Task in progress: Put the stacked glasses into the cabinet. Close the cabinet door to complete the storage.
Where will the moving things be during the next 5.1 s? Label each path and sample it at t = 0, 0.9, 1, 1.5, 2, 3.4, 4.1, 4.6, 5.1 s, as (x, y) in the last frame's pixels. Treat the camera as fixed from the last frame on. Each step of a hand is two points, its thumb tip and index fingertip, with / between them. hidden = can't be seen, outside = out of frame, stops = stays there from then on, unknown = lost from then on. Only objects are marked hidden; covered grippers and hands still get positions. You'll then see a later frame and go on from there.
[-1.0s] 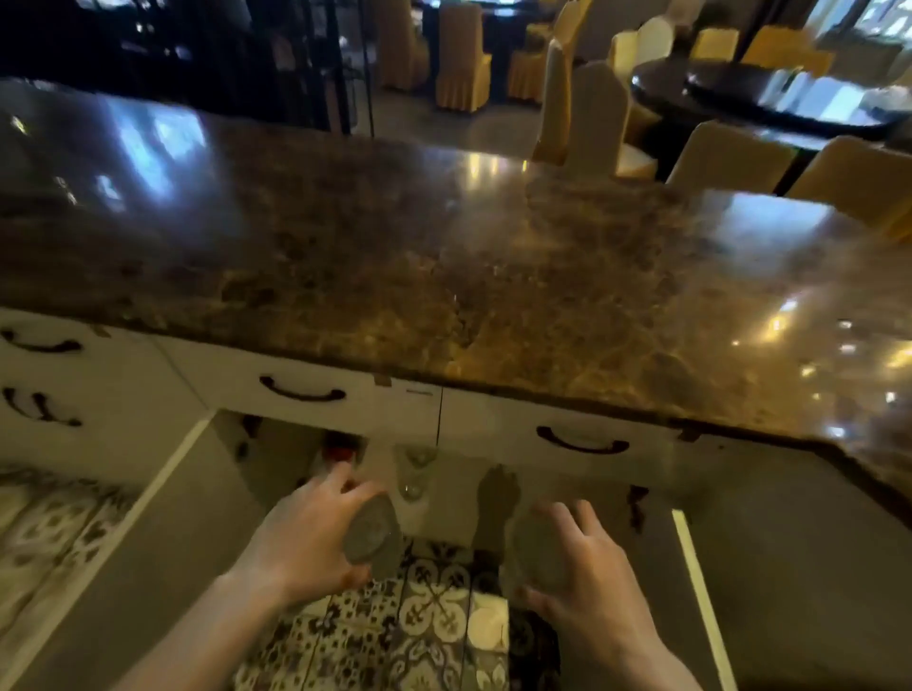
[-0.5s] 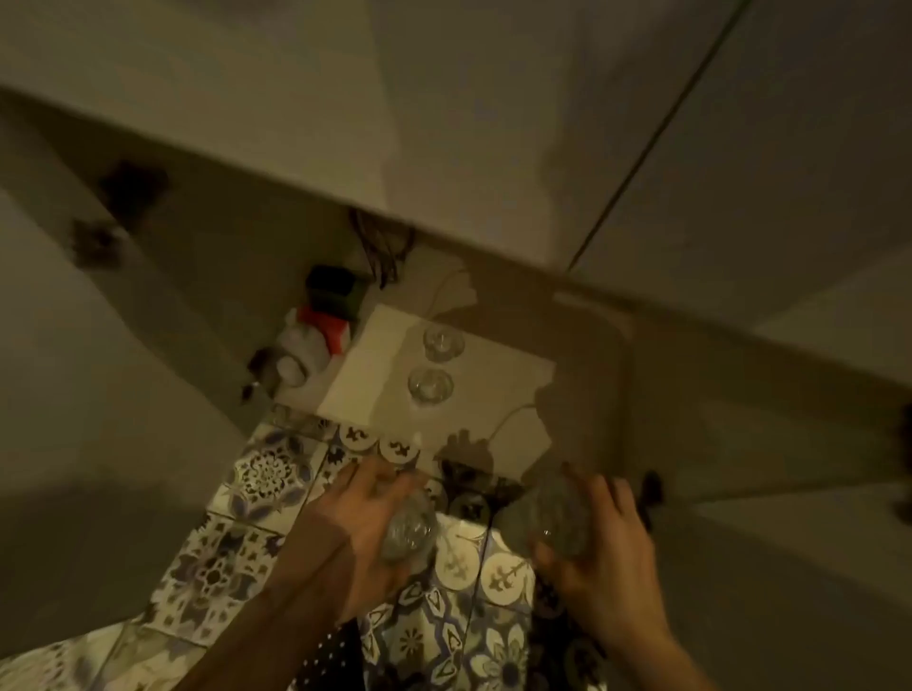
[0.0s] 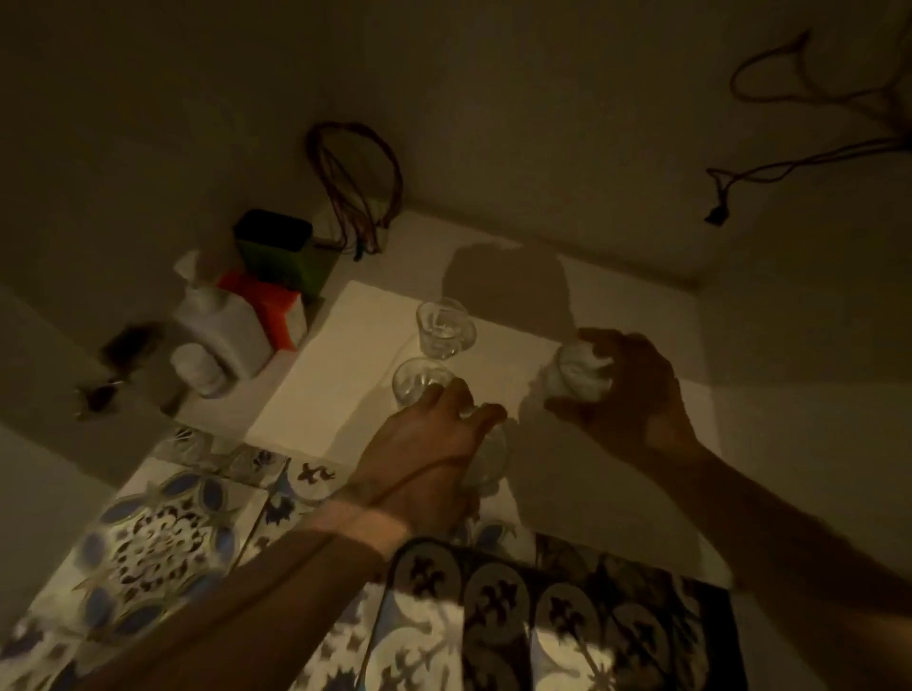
clear drinking glass: (484, 453) (529, 404) (530, 404) (531, 400) (526, 401) (524, 410) stops
clear drinking glass: (577, 373) (521, 322) (521, 320) (527, 321) (540, 329) stops
white cabinet door: (43, 456) (43, 456) (43, 456) (43, 456) (43, 456) (43, 456) (43, 456) (43, 456) outside
left hand: (482, 489)/(511, 399) (523, 434)/(556, 358) (524, 434)/(557, 357) (524, 432)/(557, 358) (538, 434)/(552, 348) (679, 545)/(544, 415) unknown
right hand: (546, 410)/(577, 344) (510, 339)/(523, 282) (511, 337)/(523, 281) (499, 331)/(522, 282) (569, 303)/(560, 301) (714, 495)/(694, 469) unknown

